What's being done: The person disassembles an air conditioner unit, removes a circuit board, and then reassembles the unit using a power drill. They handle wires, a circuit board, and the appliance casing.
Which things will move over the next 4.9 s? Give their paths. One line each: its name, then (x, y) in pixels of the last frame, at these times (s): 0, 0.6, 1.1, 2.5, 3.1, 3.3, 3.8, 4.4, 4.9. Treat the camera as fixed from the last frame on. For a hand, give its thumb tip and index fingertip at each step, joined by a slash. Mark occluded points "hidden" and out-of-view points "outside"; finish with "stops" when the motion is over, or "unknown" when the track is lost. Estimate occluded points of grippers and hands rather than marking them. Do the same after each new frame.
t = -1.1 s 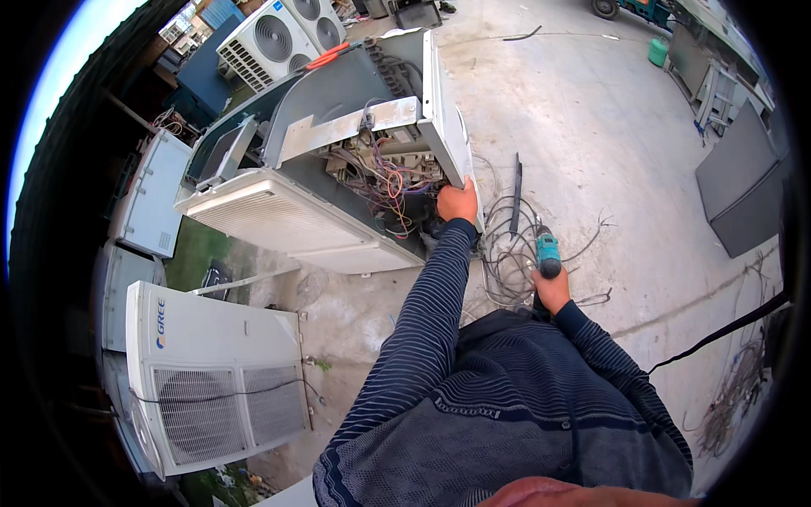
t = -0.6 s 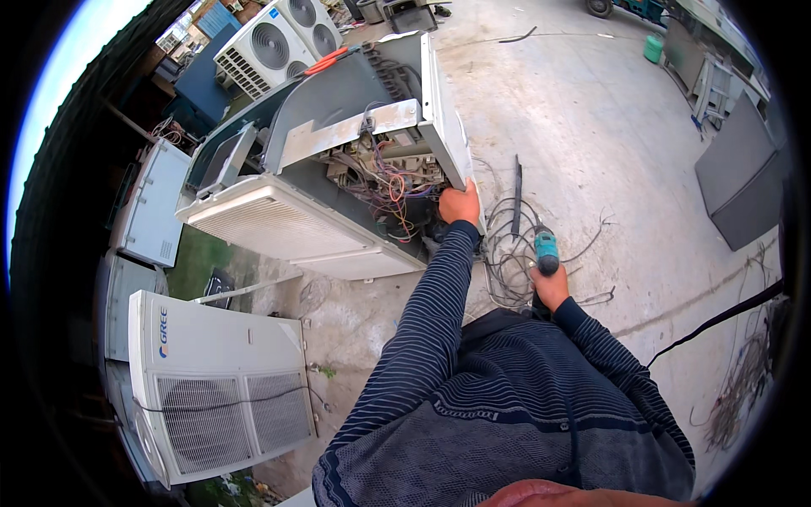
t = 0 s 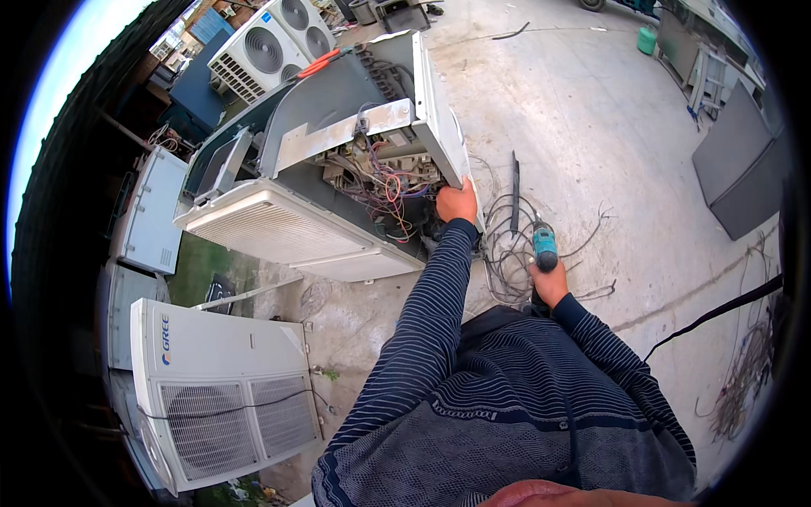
teal cordless power drill: (544, 248) (541, 248) (548, 246) (575, 284) (573, 300) (567, 302) (571, 301) (587, 304) (641, 284)
opened white air conditioner unit with exposed wiring: (342, 169) (341, 168) (350, 171) (343, 185) (349, 179) stops
left hand: (466, 176)/(458, 191) (465, 177)/(456, 191) (461, 180)/(452, 189) (455, 188)/(442, 189) (463, 255)/(448, 247) (440, 339)/(433, 339) (468, 398)/(466, 397) (463, 384)/(459, 379) (764, 324)/(776, 308)
right hand: (530, 267)/(535, 265) (528, 267)/(532, 265) (536, 259)/(538, 261) (568, 277)/(565, 280) (569, 292)/(563, 296) (566, 290)/(561, 294) (563, 295)/(563, 300) (581, 300)/(580, 305) (633, 280)/(629, 288)

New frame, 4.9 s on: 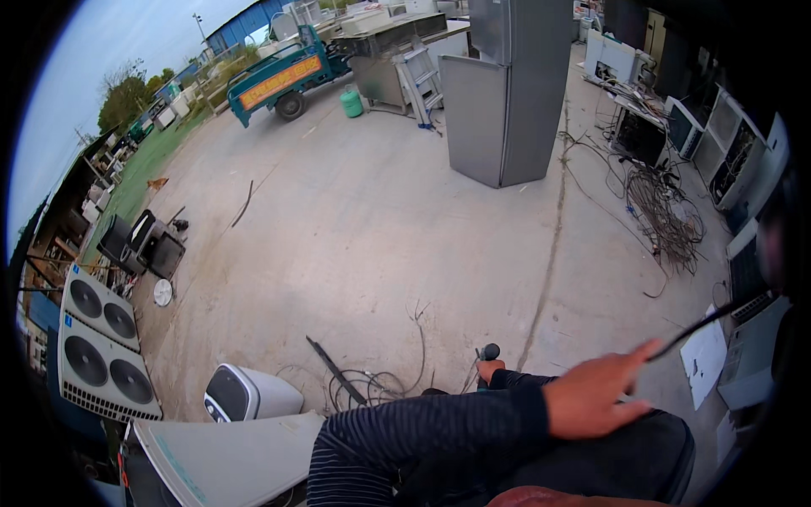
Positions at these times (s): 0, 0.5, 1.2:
teal cordless power drill: (488, 356) (525, 358) (574, 357)
left hand: (631, 411)/(647, 353) (552, 243)/(573, 228) (435, 276)/(431, 277)
right hand: (477, 365)/(481, 369) (538, 320)/(538, 322) (562, 361)/(562, 368)

